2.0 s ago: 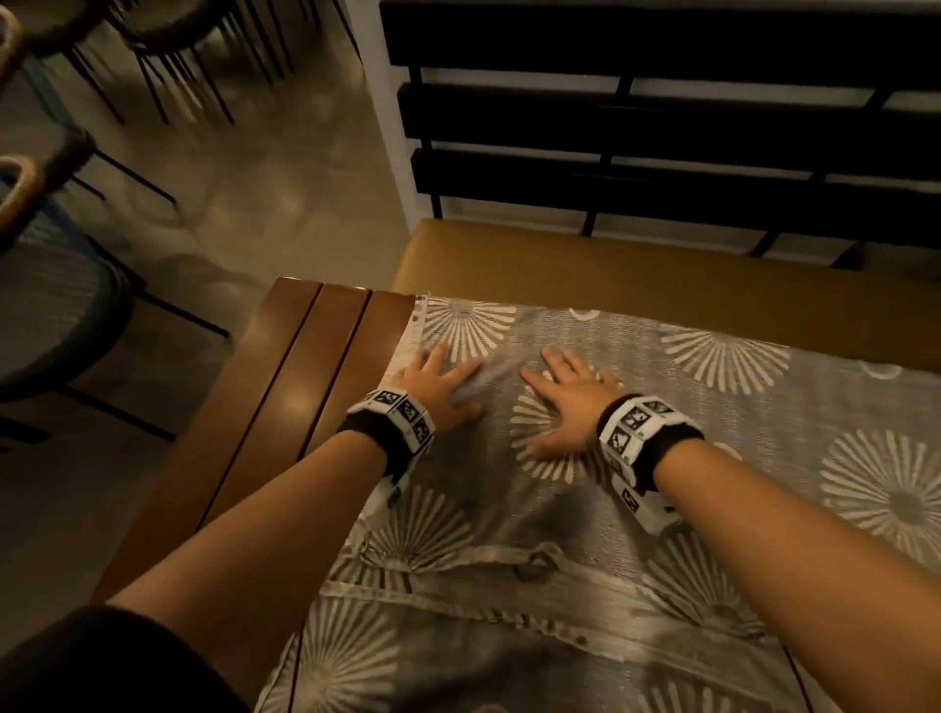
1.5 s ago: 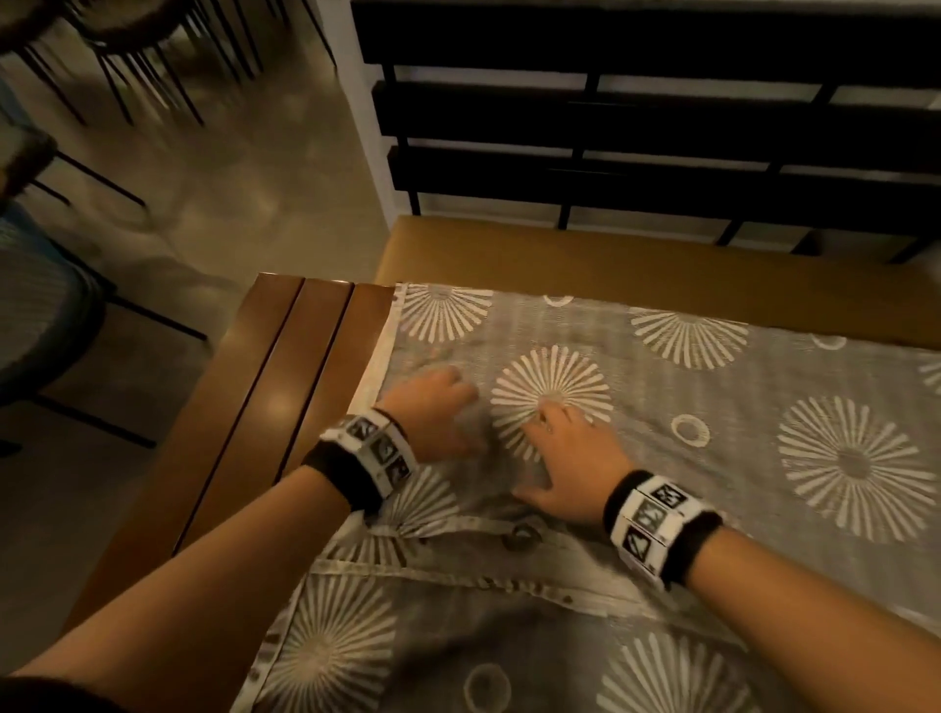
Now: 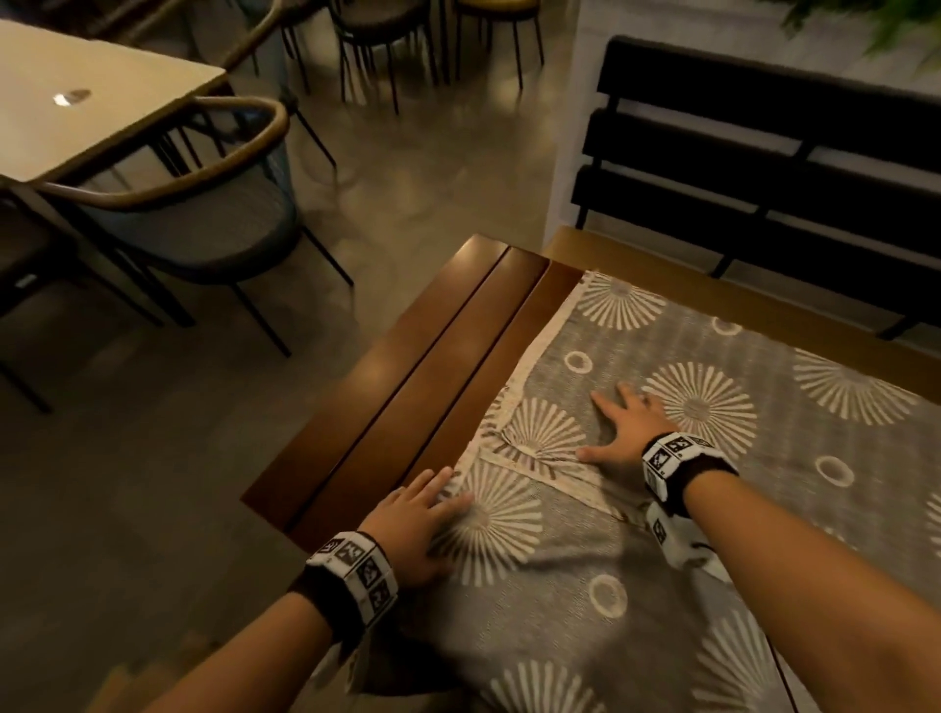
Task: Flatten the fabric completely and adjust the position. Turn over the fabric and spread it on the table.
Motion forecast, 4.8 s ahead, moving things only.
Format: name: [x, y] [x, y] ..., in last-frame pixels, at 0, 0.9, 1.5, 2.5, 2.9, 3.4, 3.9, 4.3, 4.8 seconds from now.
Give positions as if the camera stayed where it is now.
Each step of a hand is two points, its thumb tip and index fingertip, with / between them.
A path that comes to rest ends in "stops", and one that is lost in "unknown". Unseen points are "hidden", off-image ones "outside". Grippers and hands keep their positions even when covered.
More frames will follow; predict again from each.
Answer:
grey and beige sunburst-patterned fabric: [691, 522] [824, 624] [899, 665] outside outside outside outside outside outside
left hand: [454, 565]/[474, 490] outside/[816, 712] outside/[870, 683] outside outside/[899, 638] outside/[879, 591] outside/[871, 594] outside/[863, 600] outside
right hand: [574, 454]/[592, 392] outside/[938, 586] outside/[859, 562] outside outside outside outside outside [924, 475]/outside

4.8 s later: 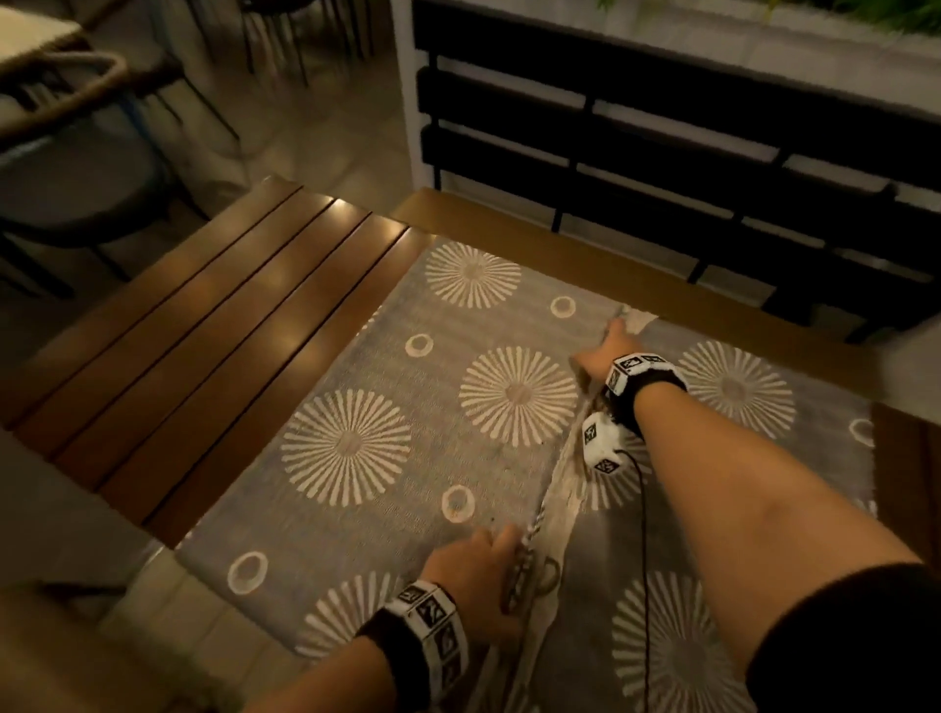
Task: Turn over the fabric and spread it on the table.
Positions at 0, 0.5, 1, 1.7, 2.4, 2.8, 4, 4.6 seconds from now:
grey and beige sunburst-patterned fabric: [551, 492] [500, 487] [356, 440] [233, 346] [189, 350] [202, 358] [286, 305] [299, 292]
left hand: [531, 624]/[521, 542] [274, 544]/[323, 487] [164, 458]/[171, 403] outside outside outside [218, 208]/[212, 214] [220, 211]/[216, 221]
right hand: [578, 356]/[614, 320] [520, 296]/[517, 277] [335, 262]/[334, 229] [215, 214]/[220, 181] [0, 369]/[17, 369] [2, 365]/[28, 364] [269, 219]/[285, 182] [291, 149]/[282, 131]

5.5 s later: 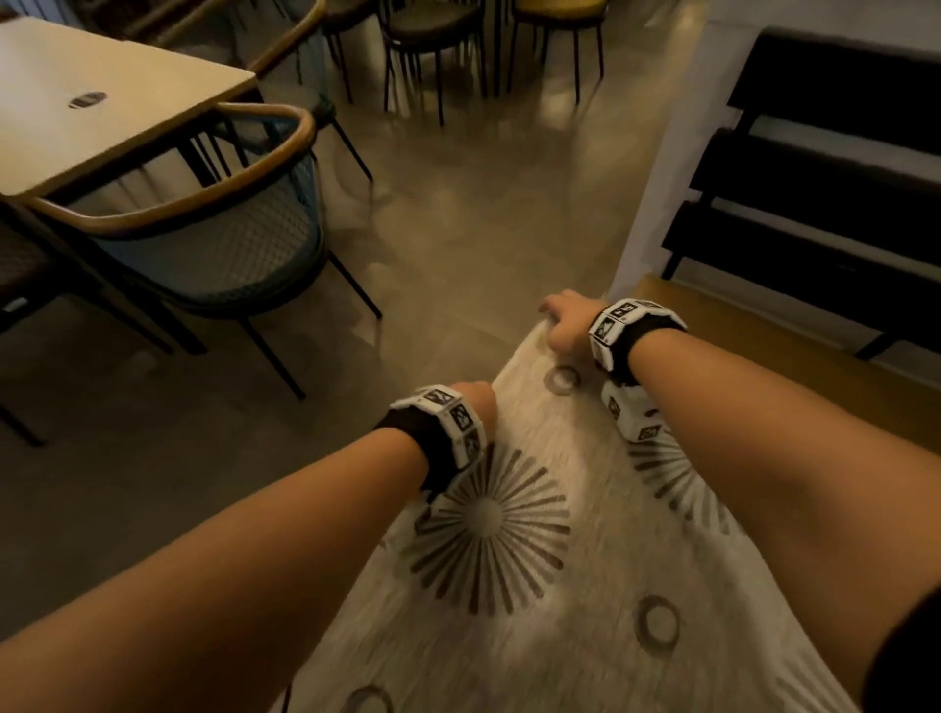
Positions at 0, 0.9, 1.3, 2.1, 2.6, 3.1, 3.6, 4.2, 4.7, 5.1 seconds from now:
grey and beige sunburst-patterned fabric: [588, 566] [732, 635] outside outside outside hidden hidden hidden hidden hidden
left hand: [485, 426]/[474, 406] [503, 426]/[513, 353] outside outside outside unknown
right hand: [553, 336]/[542, 311] [627, 404]/[622, 369] outside unknown

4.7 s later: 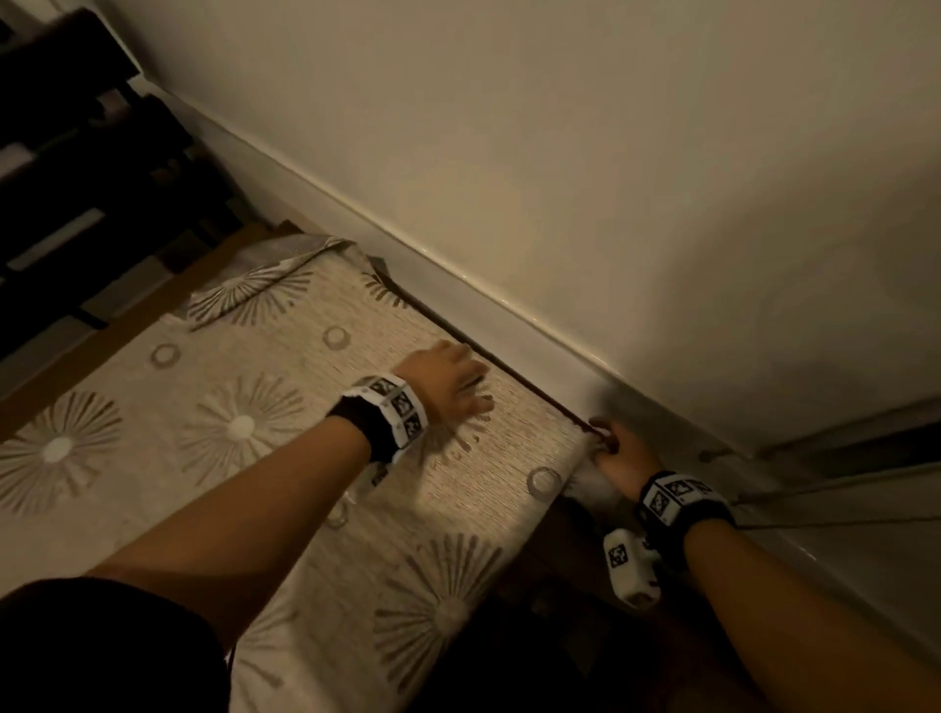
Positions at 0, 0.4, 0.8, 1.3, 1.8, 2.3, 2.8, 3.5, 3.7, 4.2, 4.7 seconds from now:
grey and beige sunburst-patterned fabric: [294, 478] [288, 490] [223, 500] [220, 470] [254, 396] [262, 374] [200, 448] outside outside outside outside
left hand: [493, 403]/[488, 363] [519, 462]/[535, 394] [525, 454]/[526, 382] [245, 329]/[236, 305] [243, 285]/[222, 282] [252, 199]/[223, 170] [284, 290]/[258, 258] [258, 634]/[222, 603] outside/[246, 672] outside/[257, 684] outside/[262, 680]
right hand: [594, 451]/[583, 426] [639, 439]/[641, 420] [598, 442]/[603, 448] [368, 254]/[357, 263] [303, 271]/[294, 238] [302, 209]/[285, 195] [309, 255]/[306, 254] [284, 598]/[290, 548] outside/[260, 687] [524, 470]/[527, 424] [404, 509]/[399, 458]

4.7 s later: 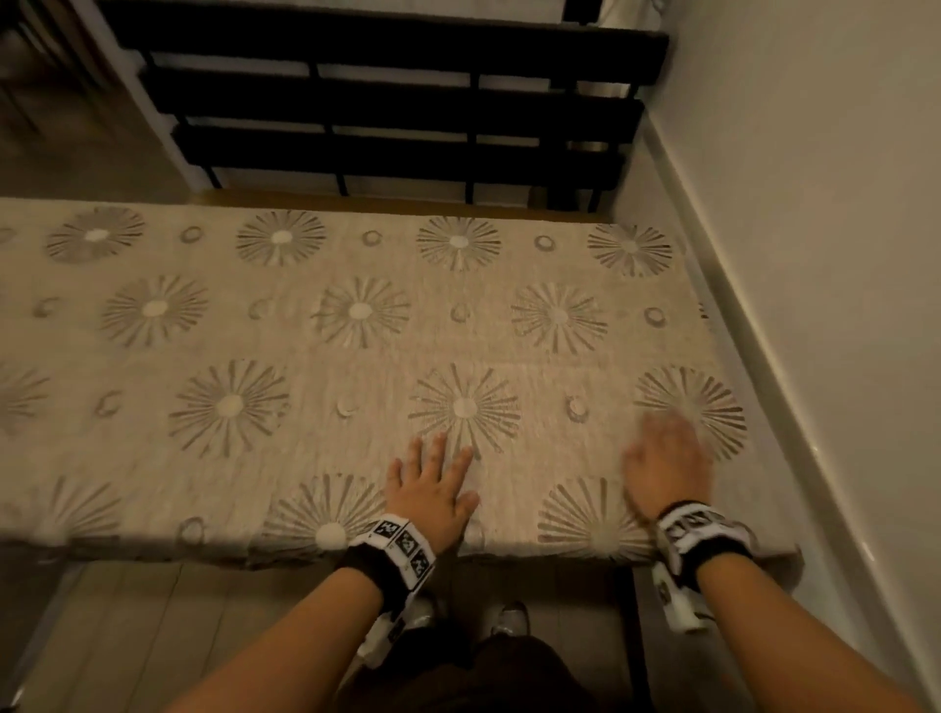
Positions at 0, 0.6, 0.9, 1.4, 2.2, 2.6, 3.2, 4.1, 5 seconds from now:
grey and beige sunburst-patterned fabric: [353, 375] [318, 377] [263, 355] [152, 344] [25, 340] outside [60, 316] [152, 295] [336, 316]
left hand: [479, 486]/[463, 442] [291, 482]/[274, 448] [228, 478]/[219, 441] outside outside outside outside [73, 215]/[85, 201] [292, 266]/[305, 227]
right hand: [629, 444]/[643, 416] [412, 485]/[401, 450] [302, 445]/[314, 439] [142, 471]/[153, 442] outside outside [52, 238]/[74, 244] [109, 234]/[124, 205] [362, 238]/[375, 220]

